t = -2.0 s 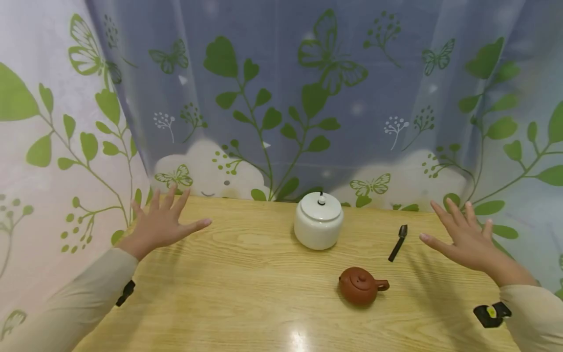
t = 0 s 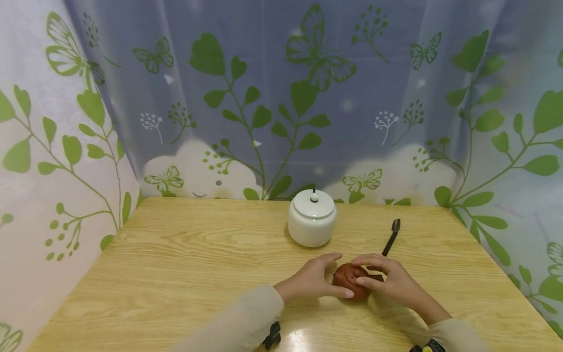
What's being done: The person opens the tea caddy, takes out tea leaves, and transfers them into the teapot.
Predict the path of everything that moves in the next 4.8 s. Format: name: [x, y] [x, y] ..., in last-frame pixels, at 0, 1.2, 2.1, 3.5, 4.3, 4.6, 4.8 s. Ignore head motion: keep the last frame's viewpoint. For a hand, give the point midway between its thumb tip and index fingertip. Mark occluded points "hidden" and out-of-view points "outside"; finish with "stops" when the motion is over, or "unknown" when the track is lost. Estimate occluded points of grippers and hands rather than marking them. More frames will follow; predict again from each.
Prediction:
brown clay teapot lid: [355, 275] [354, 272] [391, 267] [395, 275] stops
left hand: [344, 266] [350, 271] [350, 272] [350, 271] [321, 221] [305, 210] [300, 208]
right hand: [351, 265] [353, 263] [386, 258] [390, 265] [364, 220] [344, 210] [329, 204]

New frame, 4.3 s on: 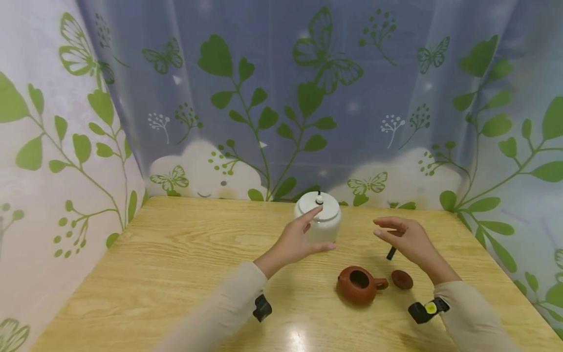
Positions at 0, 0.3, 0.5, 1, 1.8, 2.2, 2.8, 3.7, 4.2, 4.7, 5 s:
left hand: [326, 223] [310, 212] stops
right hand: [370, 223] [350, 212] [334, 206] [316, 199] [312, 198] [313, 198] [313, 197] [313, 196] [313, 196] [318, 191] [318, 189]

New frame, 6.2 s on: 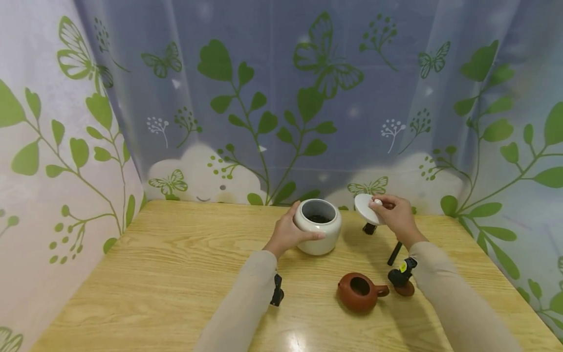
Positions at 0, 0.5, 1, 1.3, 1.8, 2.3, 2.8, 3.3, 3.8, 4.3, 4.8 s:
white tea caddy lid with tassel: [369, 208] [366, 236] [360, 249] stops
right hand: [366, 199] [359, 225] [352, 240] [351, 240] [351, 239] [368, 232] [388, 241] [389, 247] [391, 249] [392, 250] [397, 242]

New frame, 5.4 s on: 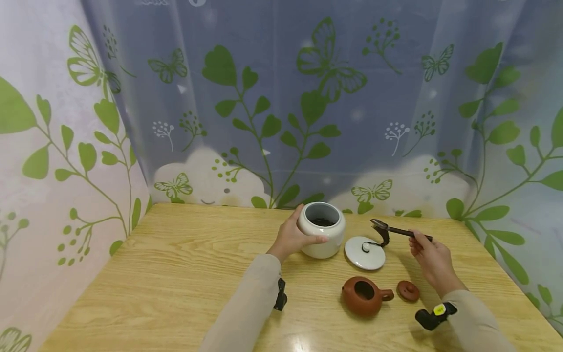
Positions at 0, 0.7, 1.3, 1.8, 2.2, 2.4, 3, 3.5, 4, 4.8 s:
dark tea scoop: [400, 231] [397, 228] [383, 218] [359, 208] [343, 208] [338, 206] [331, 209] [329, 210] [329, 214] [331, 214]
right hand: [406, 226] [400, 223] [384, 213] [361, 203] [343, 201] [341, 200] [331, 204] [332, 205] [330, 209] [334, 212]

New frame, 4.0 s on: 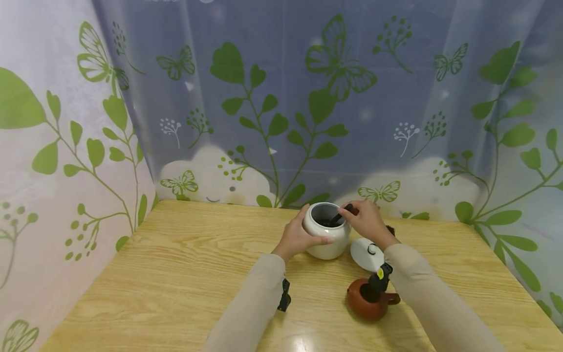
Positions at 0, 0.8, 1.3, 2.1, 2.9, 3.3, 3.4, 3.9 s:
dark tea scoop: [339, 216] [340, 217] [341, 217] [347, 213] [373, 212] [388, 229] [390, 237] [393, 269]
scoopful of dark tea leaves: hidden hidden [328, 223] [326, 217] [349, 214] [362, 233] [364, 240] [369, 276]
right hand: [336, 209] [340, 213] [343, 211] [354, 206] [382, 203] [397, 219] [399, 225] [402, 253]

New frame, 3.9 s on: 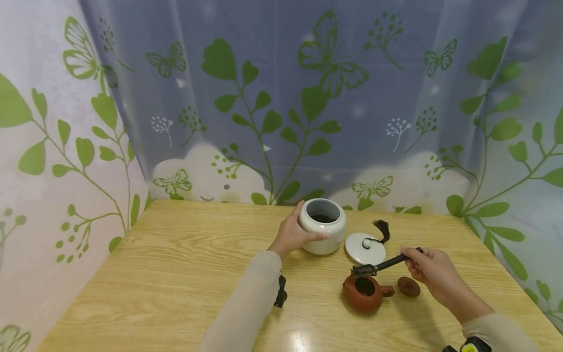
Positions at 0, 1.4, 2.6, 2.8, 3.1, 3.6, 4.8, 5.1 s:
dark tea scoop: [387, 263] [380, 267] [384, 238] [376, 227] [363, 214] [342, 209] stops
scoopful of dark tea leaves: [363, 270] [365, 284] hidden hidden hidden hidden hidden hidden
right hand: [395, 247] [375, 251] [389, 223] [383, 215] [371, 205] [347, 202] [332, 210] [333, 209]

